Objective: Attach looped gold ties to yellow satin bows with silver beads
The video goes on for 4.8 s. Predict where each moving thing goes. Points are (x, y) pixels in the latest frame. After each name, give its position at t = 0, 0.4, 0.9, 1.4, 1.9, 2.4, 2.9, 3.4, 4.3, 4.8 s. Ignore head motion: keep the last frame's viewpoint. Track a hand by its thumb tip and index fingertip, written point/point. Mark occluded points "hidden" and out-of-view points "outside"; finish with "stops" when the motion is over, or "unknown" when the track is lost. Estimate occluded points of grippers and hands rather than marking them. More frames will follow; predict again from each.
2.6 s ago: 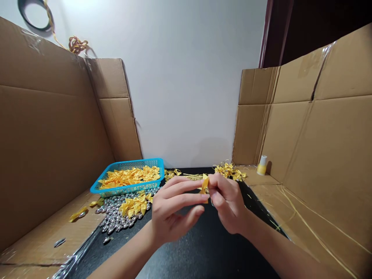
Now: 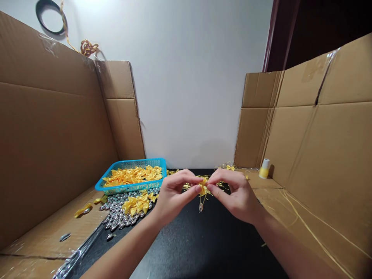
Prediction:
yellow satin bow with silver bead and thread: (203, 186) (203, 179) (205, 182) (206, 185) (202, 181) (202, 183) (209, 189) (212, 195) (220, 204) (219, 202)
left hand: (203, 188)/(206, 183) (206, 187)/(201, 178) (200, 182)/(202, 184) (203, 185)/(204, 187) (200, 183)/(198, 184) (200, 182)/(203, 183) (206, 192)/(208, 193) (213, 196)/(216, 189) (223, 204)/(224, 199) (222, 203)/(222, 198)
right hand: (208, 186)/(207, 193) (207, 178)/(205, 185) (207, 175)/(204, 178) (205, 176)/(205, 181) (204, 179)/(202, 179) (202, 176)/(203, 180) (210, 165)/(211, 169) (205, 162)/(208, 165) (208, 157)/(211, 160) (214, 154)/(216, 155)

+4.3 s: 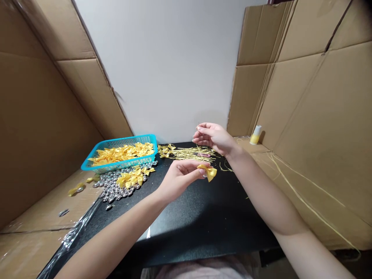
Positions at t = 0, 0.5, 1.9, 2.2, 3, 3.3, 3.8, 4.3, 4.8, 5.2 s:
yellow satin bow with silver bead and thread: (208, 171) (206, 170) (198, 165) (203, 164) (204, 174) (208, 177) (206, 177) (203, 171) (204, 175) (203, 175)
left hand: (209, 171)/(211, 166) (208, 171)/(209, 166) (195, 169)/(199, 170) (204, 170)/(203, 158) (207, 174)/(204, 173) (211, 180)/(210, 173) (207, 181)/(205, 176) (203, 173)/(199, 169) (203, 176)/(206, 176) (201, 178)/(209, 177)
right hand: (195, 127)/(198, 129) (202, 123)/(203, 124) (207, 120)/(208, 116) (212, 119)/(213, 115) (209, 119)/(210, 118) (209, 118)/(210, 118) (205, 122)/(206, 121) (207, 118)/(209, 117) (206, 121)/(207, 120) (208, 119)/(209, 118)

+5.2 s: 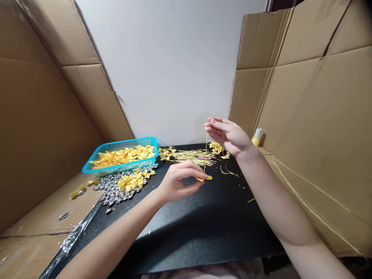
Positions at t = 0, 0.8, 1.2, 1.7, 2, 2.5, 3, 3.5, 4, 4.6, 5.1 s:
yellow satin bow with silver bead and thread: (205, 178) (205, 175) (204, 170) (204, 175) (203, 176) (199, 168) (202, 172) (206, 174) (201, 172) (191, 197) (194, 202)
left hand: (202, 181)/(210, 180) (207, 182)/(207, 168) (204, 175)/(205, 163) (206, 178)/(207, 169) (206, 179)/(207, 170) (205, 172)/(200, 161) (208, 177)/(203, 168) (211, 181)/(207, 174) (202, 175)/(200, 176) (192, 202)/(192, 204) (203, 225)/(203, 225)
right hand: (209, 122)/(210, 121) (195, 140)/(194, 136) (194, 141)/(194, 138) (200, 132)/(201, 131) (204, 127)/(206, 126) (213, 115)/(213, 115) (214, 116)/(215, 116) (210, 118)/(212, 119) (208, 123)/(210, 124) (194, 157)/(196, 157) (194, 177)/(192, 177)

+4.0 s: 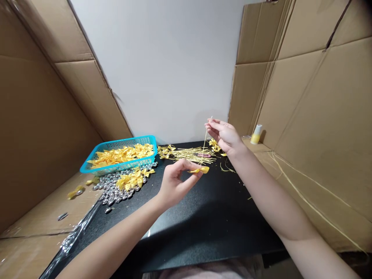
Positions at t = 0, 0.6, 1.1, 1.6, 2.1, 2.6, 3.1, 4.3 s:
yellow satin bow with silver bead and thread: (200, 170) (190, 195) (194, 201) (198, 208) (192, 215) stops
gold tie: hidden hidden hidden hidden (194, 150) (192, 193) (195, 200) (191, 205)
left hand: (201, 173)/(199, 174) (192, 199)/(191, 202) (203, 222)/(203, 222) (210, 231)/(207, 219) (205, 242)/(209, 217) (188, 208)/(185, 195) (182, 214)/(185, 210) (185, 209)/(186, 211)
right hand: (207, 120)/(209, 121) (193, 155)/(196, 155) (193, 175)/(192, 175) (197, 165)/(197, 164) (195, 149)/(194, 152) (199, 178)/(203, 178) (209, 201)/(212, 191) (196, 202)/(200, 207)

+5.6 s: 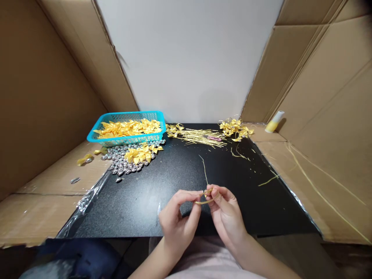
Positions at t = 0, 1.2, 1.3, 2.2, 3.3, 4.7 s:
yellow satin bow with silver bead and thread: (208, 193) (208, 193) (208, 193) (208, 193) (211, 193) (215, 195)
gold tie: (204, 199) (215, 203) (214, 203) (212, 207) (217, 196) (217, 202)
left hand: (196, 202)/(198, 200) (210, 197)/(210, 196) (209, 196)/(210, 196) (205, 197)/(208, 200) (210, 194)/(206, 194) (216, 192)/(216, 202)
right hand: (214, 192)/(216, 191) (214, 191)/(216, 191) (213, 191)/(215, 192) (215, 196)/(214, 199) (219, 189)/(217, 193) (218, 193)/(217, 199)

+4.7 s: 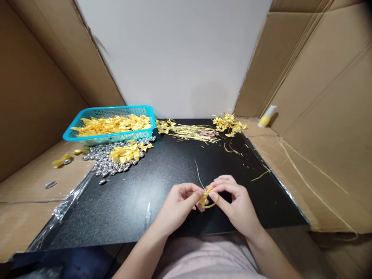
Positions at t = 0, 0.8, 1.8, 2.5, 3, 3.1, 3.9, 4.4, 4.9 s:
yellow satin bow with silver bead and thread: (205, 196) (205, 193) (200, 192) (200, 194) (192, 187) (189, 185) (189, 181) (189, 183) (196, 189)
gold tie: (209, 201) (211, 204) (208, 192) (207, 195) (200, 196) (195, 195) (183, 192) (181, 194) (187, 197)
left hand: (207, 190)/(208, 201) (212, 198)/(210, 199) (202, 194)/(202, 203) (205, 194)/(203, 206) (199, 187)/(196, 197) (196, 186)/(193, 195) (192, 182)/(189, 187) (191, 184)/(185, 195) (197, 192)/(191, 202)
right hand: (210, 192)/(209, 198) (211, 193)/(209, 198) (205, 191)/(201, 184) (202, 191)/(200, 199) (215, 214)/(221, 227) (223, 222)/(228, 234) (256, 194)/(256, 204) (239, 187)/(240, 198) (237, 174)/(240, 184)

